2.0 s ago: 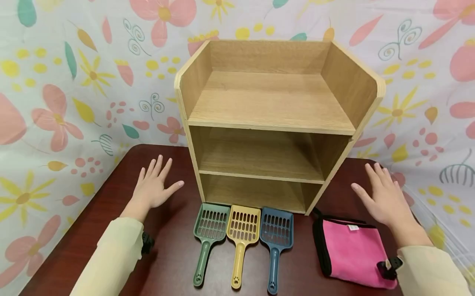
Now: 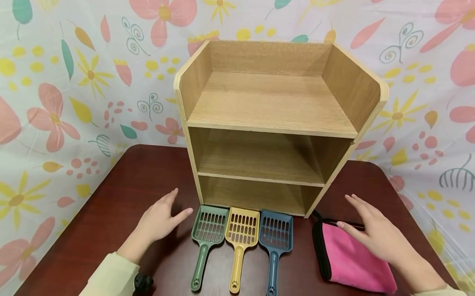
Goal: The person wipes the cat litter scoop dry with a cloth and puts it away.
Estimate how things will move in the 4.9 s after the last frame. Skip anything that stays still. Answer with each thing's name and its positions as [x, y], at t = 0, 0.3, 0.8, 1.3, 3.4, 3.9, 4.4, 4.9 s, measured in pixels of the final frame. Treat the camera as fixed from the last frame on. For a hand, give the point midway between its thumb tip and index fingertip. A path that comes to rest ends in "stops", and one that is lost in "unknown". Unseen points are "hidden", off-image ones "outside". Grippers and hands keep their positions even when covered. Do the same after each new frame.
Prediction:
green litter scoop: [207, 235] [207, 235] [207, 235] [207, 235] [192, 230] [201, 219] [223, 216] [242, 216]
pink cloth with black trim: [352, 256] [352, 256] [352, 256] [352, 256] hidden hidden hidden [336, 236]
left hand: [192, 198] [193, 205] [198, 218] [206, 240] [185, 239] [192, 231] [213, 224] [232, 221]
right hand: [350, 209] [352, 216] [362, 219] [368, 223] unknown

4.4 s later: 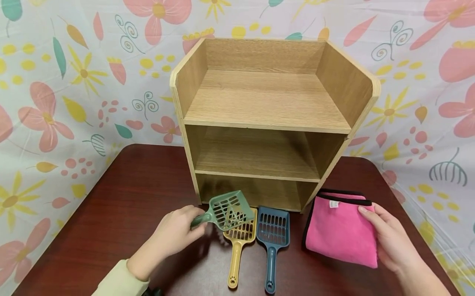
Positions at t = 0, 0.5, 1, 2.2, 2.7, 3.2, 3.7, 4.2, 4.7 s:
green litter scoop: [221, 213] [240, 213] [258, 220] [266, 216] [265, 218] [266, 222] [263, 224] [263, 233] [263, 227]
pink cloth with black trim: hidden [332, 229] [315, 221] [294, 225] [295, 228] [301, 225] [295, 223] [285, 230] [293, 227]
left hand: [211, 222] [230, 218] [245, 223] [258, 217] [256, 222] [256, 224] [255, 225] [252, 234] [253, 227]

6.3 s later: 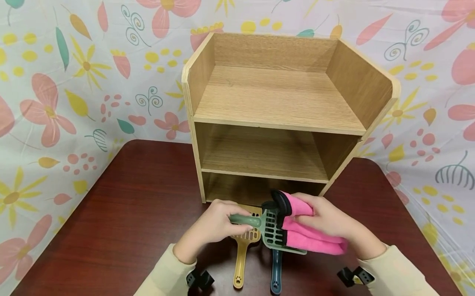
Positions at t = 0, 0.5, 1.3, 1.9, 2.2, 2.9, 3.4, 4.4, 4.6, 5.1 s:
green litter scoop: [269, 224] [269, 225] [266, 223] [267, 215] [267, 209] [271, 205] stops
pink cloth with black trim: [304, 226] [302, 226] [294, 224] [295, 219] [293, 216] [298, 214] [297, 218] [308, 213] [300, 217] [294, 219]
left hand: [260, 224] [260, 224] [257, 222] [257, 216] [258, 212] [267, 213] [273, 220] [266, 217] [267, 218] [270, 219]
right hand: [298, 213] [295, 214] [290, 210] [299, 203] [301, 201] [308, 201] [296, 206] [310, 201] [303, 204] [296, 206]

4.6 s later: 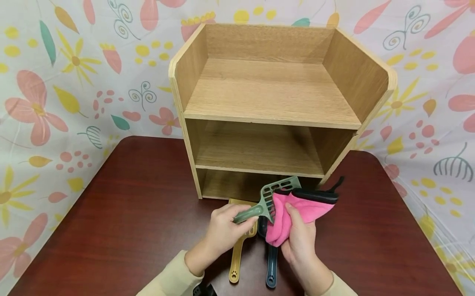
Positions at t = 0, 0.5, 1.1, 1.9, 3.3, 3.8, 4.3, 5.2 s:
green litter scoop: [268, 204] [269, 203] [266, 203] [268, 204] [265, 214] [270, 217] [268, 216] [270, 220]
pink cloth with black trim: [295, 212] [290, 215] [301, 209] [292, 215] [298, 219] [300, 221] [302, 222] [308, 224]
left hand: [262, 214] [264, 215] [258, 214] [264, 217] [255, 218] [259, 220] [258, 219] [253, 221]
right hand: [298, 199] [291, 202] [303, 196] [295, 201] [298, 210] unknown

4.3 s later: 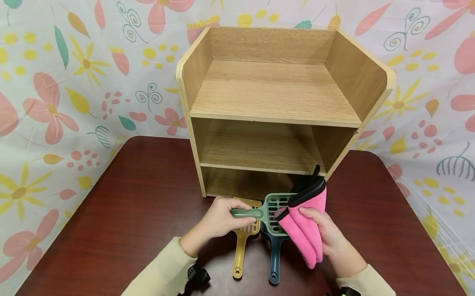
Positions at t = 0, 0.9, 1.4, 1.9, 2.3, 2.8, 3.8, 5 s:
green litter scoop: [271, 214] [273, 217] [264, 212] [260, 200] [253, 179] [248, 148] [227, 100] [222, 88]
pink cloth with black trim: [304, 220] [310, 221] [331, 223] [339, 227] [340, 231] stops
left hand: [261, 216] [256, 218] [242, 213] [233, 203] [223, 186] [212, 160] [208, 118] [225, 117]
right hand: [306, 208] [311, 207] [338, 206] [350, 210] [350, 213] stops

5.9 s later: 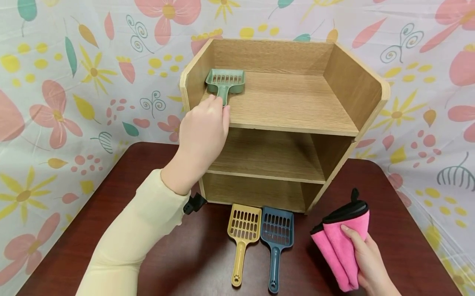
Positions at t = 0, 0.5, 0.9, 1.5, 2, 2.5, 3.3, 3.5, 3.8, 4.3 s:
pink cloth with black trim: [340, 243] [338, 241] [334, 238] [329, 232] [327, 226] [323, 219] [327, 219] stops
left hand: [231, 108] [231, 104] [231, 112] [221, 150] [222, 178] [226, 196] [236, 230] [238, 236] [243, 242] [246, 246]
right hand: [351, 224] [349, 224] [345, 221] [338, 222] [335, 217] [330, 209] [334, 211] stops

